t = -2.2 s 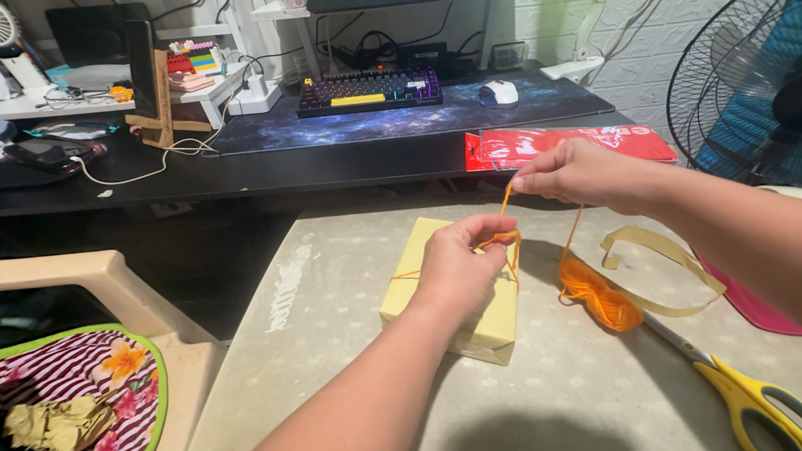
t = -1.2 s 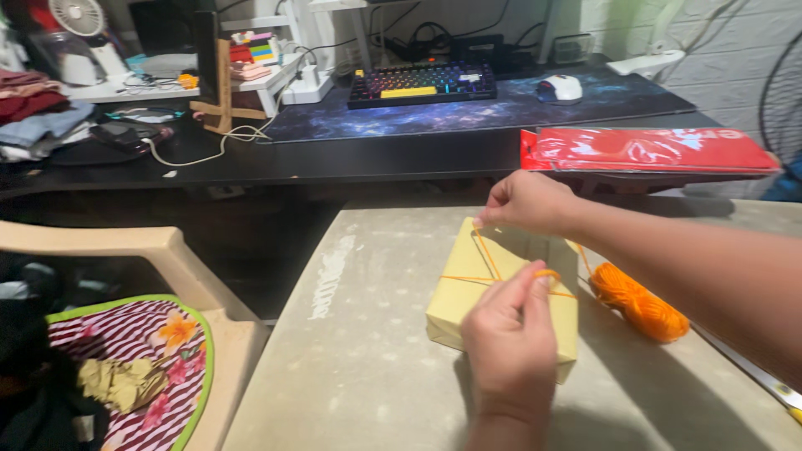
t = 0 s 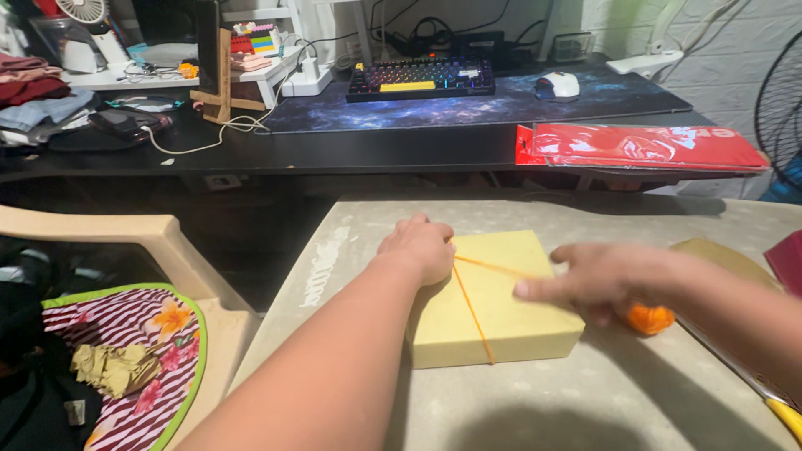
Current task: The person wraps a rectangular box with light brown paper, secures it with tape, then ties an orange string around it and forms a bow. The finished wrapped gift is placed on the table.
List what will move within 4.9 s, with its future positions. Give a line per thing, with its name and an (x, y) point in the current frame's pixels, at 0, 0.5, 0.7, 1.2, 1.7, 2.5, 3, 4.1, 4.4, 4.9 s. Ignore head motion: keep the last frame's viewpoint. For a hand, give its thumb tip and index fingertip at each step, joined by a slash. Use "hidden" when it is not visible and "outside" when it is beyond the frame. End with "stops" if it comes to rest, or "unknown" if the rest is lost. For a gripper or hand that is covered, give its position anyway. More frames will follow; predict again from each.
light brown wrapped box: (494, 296) (481, 293) (485, 293) (486, 287) (499, 298) (498, 297) (502, 310) (510, 285) (491, 254) (523, 242)
orange string: (461, 261) (473, 255) (482, 259) (484, 254) (496, 239) (470, 255) (482, 275) (451, 269) (432, 261) (485, 233)
left hand: (451, 245)/(450, 233) (481, 259)/(476, 225) (477, 249)/(475, 225) (484, 239)/(461, 209) (485, 228)/(472, 225) (457, 260)/(452, 259) (533, 374)/(483, 280) (496, 382)/(462, 284) (510, 339)/(442, 263) (559, 303)/(506, 244)
right hand: (525, 283)/(556, 264) (501, 311)/(500, 242) (480, 361)/(459, 309) (522, 347)/(497, 282) (574, 225)/(583, 228) (559, 231)/(563, 236) (499, 217)/(510, 223) (524, 258)/(502, 251) (482, 258)/(474, 262) (557, 349)/(583, 374)

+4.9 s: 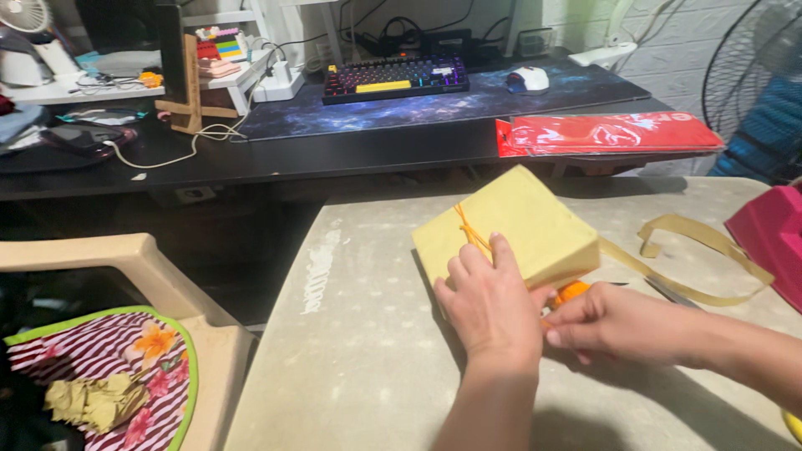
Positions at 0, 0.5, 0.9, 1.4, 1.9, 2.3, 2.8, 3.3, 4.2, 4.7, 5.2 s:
light brown wrapped box: (508, 238) (506, 262) (509, 276) (493, 287) (497, 286) (494, 290) (495, 296) (497, 289) (494, 296) (498, 302) (496, 271)
orange yarn ball: (571, 293) (653, 306) (663, 296) (624, 288) stops
orange string: (471, 232) (493, 247) (507, 289) (495, 280) (486, 257) (480, 253) (481, 261) (481, 261) (500, 275) (501, 274) (476, 242)
left hand: (547, 294)/(492, 241) (558, 318)/(506, 262) (509, 300)/(492, 274) (479, 288)/(479, 278) (487, 272)/(473, 268) (454, 278)/(462, 283) (439, 272)/(440, 272) (466, 290)/(459, 289) (507, 363)/(508, 331) (499, 383)/(516, 306) (479, 348)/(473, 269)
right hand: (550, 338)/(576, 359) (559, 301)/(543, 307) (617, 261)/(621, 257) (574, 257)/(536, 220) (519, 240)/(521, 241) (489, 239)/(488, 227) (507, 244)/(524, 243) (500, 238)/(505, 236) (517, 228)/(524, 223) (532, 239)/(537, 248) (530, 224)/(520, 224)

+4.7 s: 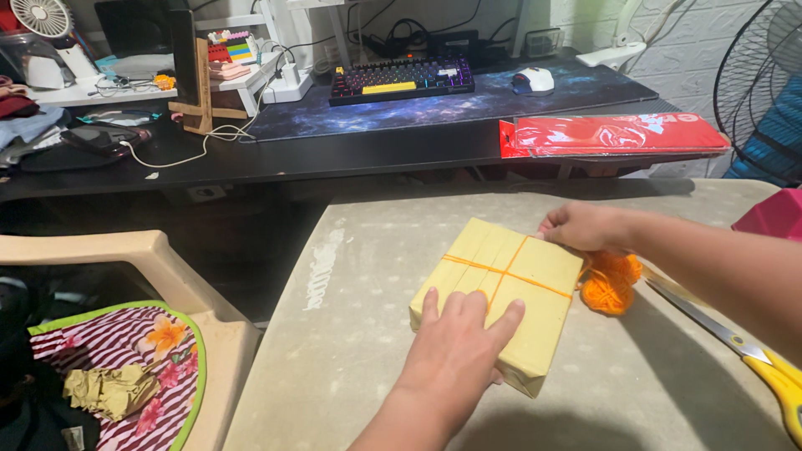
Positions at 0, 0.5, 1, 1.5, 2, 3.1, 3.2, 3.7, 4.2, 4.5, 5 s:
light brown wrapped box: (499, 298) (497, 267) (491, 227) (518, 265) (531, 287) (517, 255) (485, 260) (513, 221) (516, 248) (539, 264) (506, 262)
orange string: (504, 272) (479, 240) (462, 221) (514, 242) (527, 260) (495, 235) (497, 210) (483, 208) (517, 230) (531, 241) (509, 241)
left hand: (499, 377)/(517, 302) (478, 342)/(474, 265) (531, 297)/(482, 240) (548, 310)/(537, 269) (568, 345)/(520, 248) (509, 333)/(479, 273) (497, 319)/(469, 282) (563, 251)/(510, 212) (553, 292)/(509, 253) (550, 260)/(521, 254) (510, 250)/(502, 264)
right hand: (537, 238)/(542, 247) (534, 222)/(524, 222) (527, 291)/(533, 291) (553, 368)/(558, 372) (545, 264)/(539, 257) (526, 196)/(522, 201) (522, 213)/(519, 215) (538, 296)/(547, 301) (569, 285)/(552, 288) (546, 251)/(561, 238) (580, 262)/(590, 278)

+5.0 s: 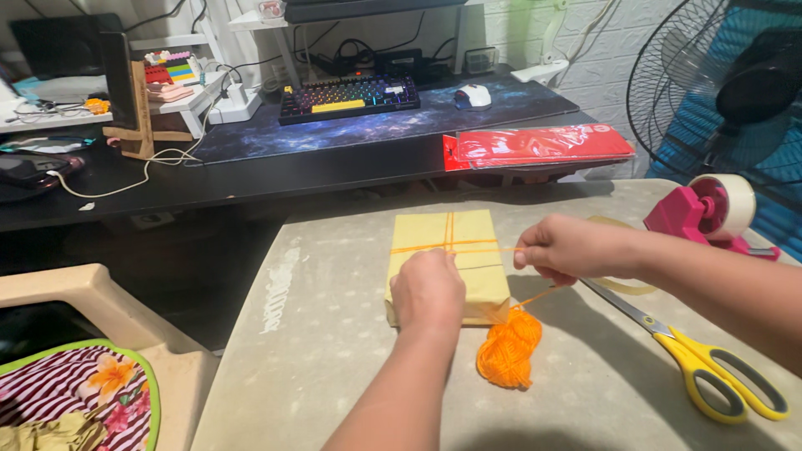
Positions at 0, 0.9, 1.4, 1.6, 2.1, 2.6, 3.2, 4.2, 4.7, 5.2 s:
yellow-handled scissors: (670, 340) (670, 340) (691, 336) (693, 331) (704, 295) (591, 328) (657, 259) (744, 314) (691, 376) (691, 376)
orange string: (451, 247) (457, 256) (468, 254) (479, 250) (473, 256) (471, 254) (466, 246) (458, 255) stops
left hand: (451, 255)/(446, 268) (442, 258)/(434, 280) (460, 249)/(465, 267) (459, 230)/(477, 240) (454, 230)/(483, 233) (450, 233)/(478, 237) (426, 241)/(450, 247) (433, 241)/(450, 249) (447, 235)/(467, 248) (447, 230)/(470, 245)
right hand: (514, 262)/(524, 275) (695, 292)/(682, 291) (702, 356)/(690, 337) (728, 354)/(685, 323) (668, 321)/(673, 335) (581, 303)/(570, 350) (674, 218)/(613, 273) (778, 349)/(763, 319) (495, 239)/(461, 204) (461, 243)/(439, 235)

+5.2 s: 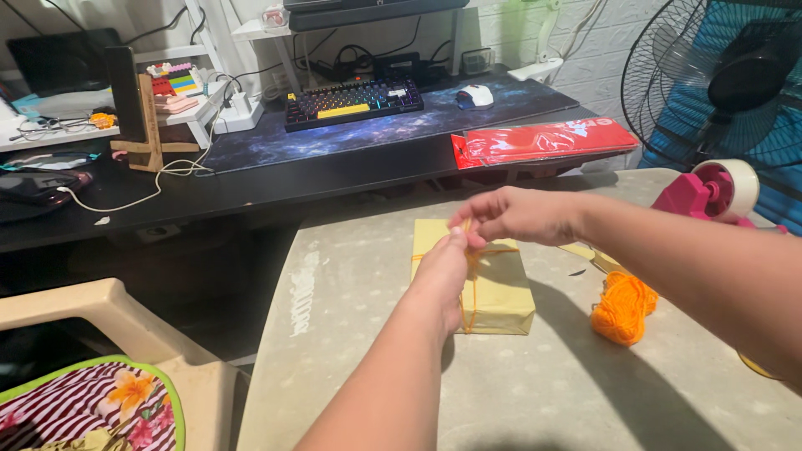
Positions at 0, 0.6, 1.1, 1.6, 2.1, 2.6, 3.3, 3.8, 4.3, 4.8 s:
light brown wrapped box: (472, 276) (472, 276) (472, 276) (472, 276) (464, 275) (447, 277) (438, 277) (437, 278) (465, 228) (484, 242)
orange string: (472, 252) (469, 249) (464, 245) (457, 241) (459, 235) (458, 242) (467, 244) (463, 247) (437, 205) (445, 211)
left hand: (459, 229)/(482, 242) (435, 237)/(428, 239) (447, 248)/(432, 244) (455, 256)/(448, 257) (460, 261)/(458, 265) (450, 269)/(450, 272) (458, 260)/(446, 246) (444, 255)/(446, 259) (442, 217)/(438, 221) (449, 228)/(437, 222)
right hand: (473, 240)/(451, 234) (471, 188)/(478, 197) (476, 249)/(472, 241) (464, 228)/(462, 223) (462, 229)/(468, 225) (463, 233)/(471, 224) (470, 234)/(478, 228) (488, 246)/(497, 265) (477, 198)/(496, 178) (491, 209)/(441, 167)

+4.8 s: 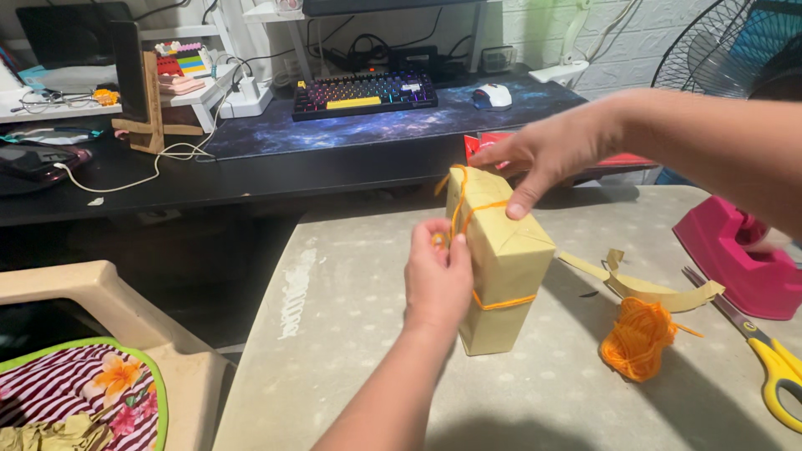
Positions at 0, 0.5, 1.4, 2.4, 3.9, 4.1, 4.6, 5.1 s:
light brown wrapped box: (497, 257) (501, 258) (498, 267) (481, 298) stops
orange string: (457, 219) (459, 217) (460, 235) (480, 267) (486, 248) (483, 242) (482, 246) (490, 254)
left hand: (460, 237)/(448, 230) (467, 221)/(462, 226) (471, 245)/(469, 247) (525, 178)/(535, 163) (491, 287)/(478, 266) (494, 244)/(479, 237) (485, 243)/(477, 248) (478, 247)/(475, 252)
right hand: (508, 222)/(456, 172) (509, 219)/(458, 180) (503, 250)/(518, 184) (482, 235)/(482, 249) (483, 215)/(483, 222) (472, 228)/(475, 233) (485, 248)/(491, 238) (510, 206)/(504, 218)

